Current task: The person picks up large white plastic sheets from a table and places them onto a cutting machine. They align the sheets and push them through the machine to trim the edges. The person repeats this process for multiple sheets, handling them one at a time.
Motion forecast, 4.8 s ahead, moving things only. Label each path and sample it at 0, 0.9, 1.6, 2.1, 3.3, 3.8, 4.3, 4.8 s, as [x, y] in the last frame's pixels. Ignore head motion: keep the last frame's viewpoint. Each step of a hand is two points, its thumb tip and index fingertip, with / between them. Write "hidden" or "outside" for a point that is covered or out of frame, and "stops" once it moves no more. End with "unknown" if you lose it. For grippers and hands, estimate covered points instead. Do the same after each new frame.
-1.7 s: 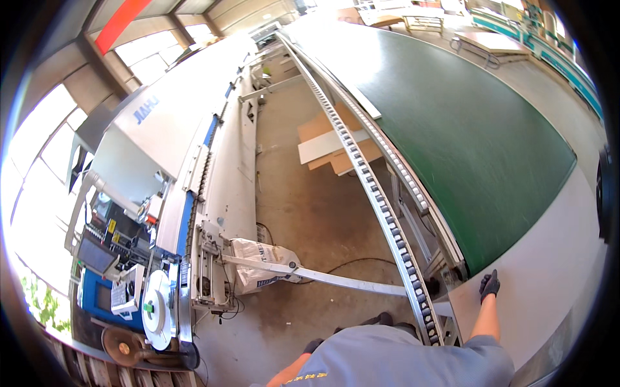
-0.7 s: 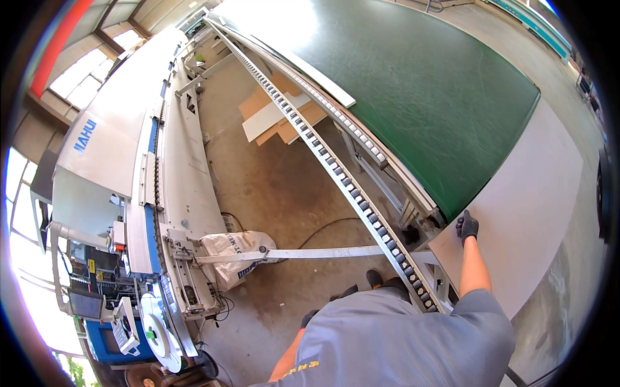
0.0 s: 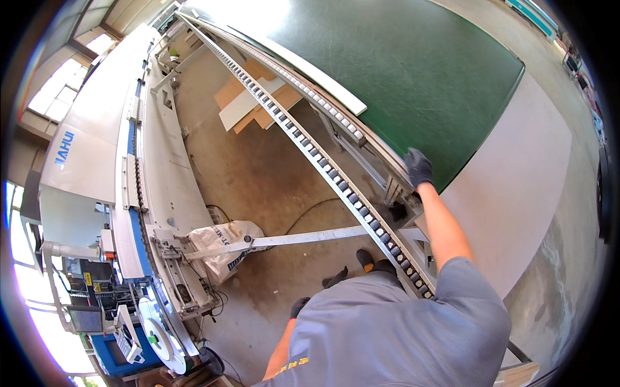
long narrow white board: [310, 71] [335, 85] [322, 98] [212, 246] [175, 304] [180, 361] outside outside
left hand: [311, 301]/[311, 298] [315, 306]/[315, 303] [319, 287]/[319, 282] [268, 348]/[267, 335] [225, 382]/[223, 373] outside outside outside
right hand: [407, 155]/[410, 148] [404, 162]/[415, 147] [456, 196]/[448, 199] [267, 341]/[267, 341] [197, 349]/[203, 349] [184, 343]/[194, 343] [185, 357]/[181, 356] [156, 347]/[152, 346]

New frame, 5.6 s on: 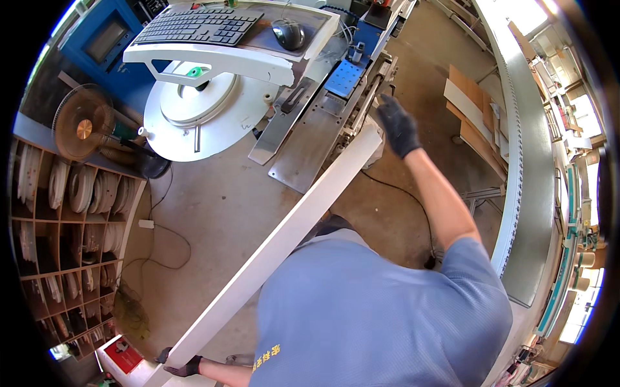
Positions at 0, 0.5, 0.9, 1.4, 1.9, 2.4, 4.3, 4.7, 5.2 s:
long narrow white board: [266, 257] [245, 241] [251, 224] [263, 201] [272, 181] [275, 173] [280, 166] [292, 145] [300, 128]
left hand: [166, 366]/[156, 359] [191, 328]/[187, 318] [201, 314]/[200, 304] [204, 304]/[204, 294] [222, 257]/[233, 244] [268, 195]/[282, 194] [261, 208]/[272, 211] [260, 210]/[270, 215] [256, 215]/[270, 212]
right hand: [378, 114]/[382, 96] [296, 150]/[322, 132] [291, 143]/[312, 124] [298, 130]/[320, 110] [314, 100]/[323, 93] [299, 134]/[318, 125] [310, 128]/[327, 112] stops

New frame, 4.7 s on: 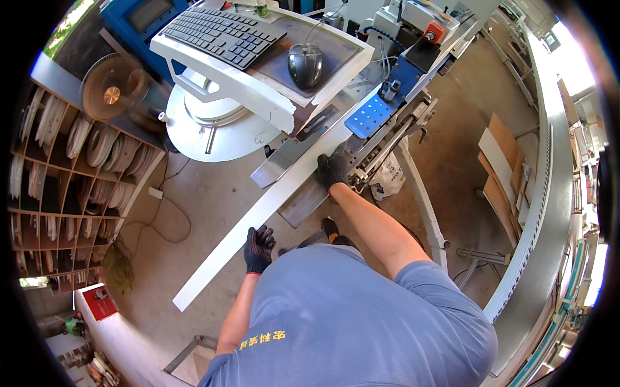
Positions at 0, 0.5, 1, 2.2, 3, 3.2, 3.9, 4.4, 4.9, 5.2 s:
long narrow white board: [300, 170] [313, 156] [325, 145] [333, 141] hidden hidden hidden hidden hidden hidden
long narrow white board: hidden hidden hidden hidden [538, 263] [538, 263] [490, 341] [488, 331] [500, 383] outside
left hand: [253, 226]/[262, 233] [248, 230]/[263, 230] [248, 230]/[263, 232] [256, 258]/[258, 259] [280, 279]/[277, 279] [284, 279]/[282, 280] [300, 276]/[298, 278] [381, 322]/[377, 320] [436, 371]/[435, 365] [414, 363]/[418, 355]
right hand: [321, 159]/[345, 146] [321, 157]/[346, 144] [322, 156]/[347, 142] [322, 159]/[345, 147] [313, 168]/[305, 166] [390, 222]/[388, 217] outside outside outside/[439, 380] outside/[406, 383]

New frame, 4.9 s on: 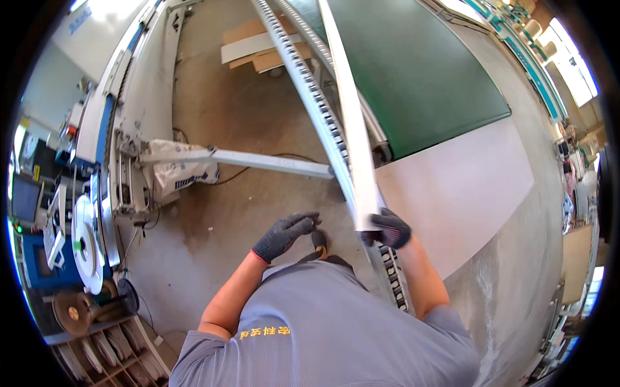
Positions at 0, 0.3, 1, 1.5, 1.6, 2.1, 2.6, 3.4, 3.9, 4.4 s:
long narrow white board: [348, 97] [164, 209] [117, 260] [78, 241] [83, 228] [75, 220] [128, 303] [69, 299] [57, 269] [51, 243]
left hand: [307, 222]/[316, 215] [185, 258]/[206, 245] [136, 307]/[145, 303] [128, 375]/[128, 371] [137, 367]/[138, 364] [128, 308]/[128, 297] outside [176, 380]/[168, 370] [167, 366]/[162, 358] [156, 353]/[153, 347]
right hand: [374, 217]/[360, 217] [206, 280]/[213, 281] [156, 264]/[136, 260] [228, 132]/[210, 125] [201, 144]/[188, 141] [127, 258]/[122, 251] [151, 162]/[151, 156] [127, 244]/[126, 224] [116, 244]/[119, 226] [114, 232]/[117, 216]

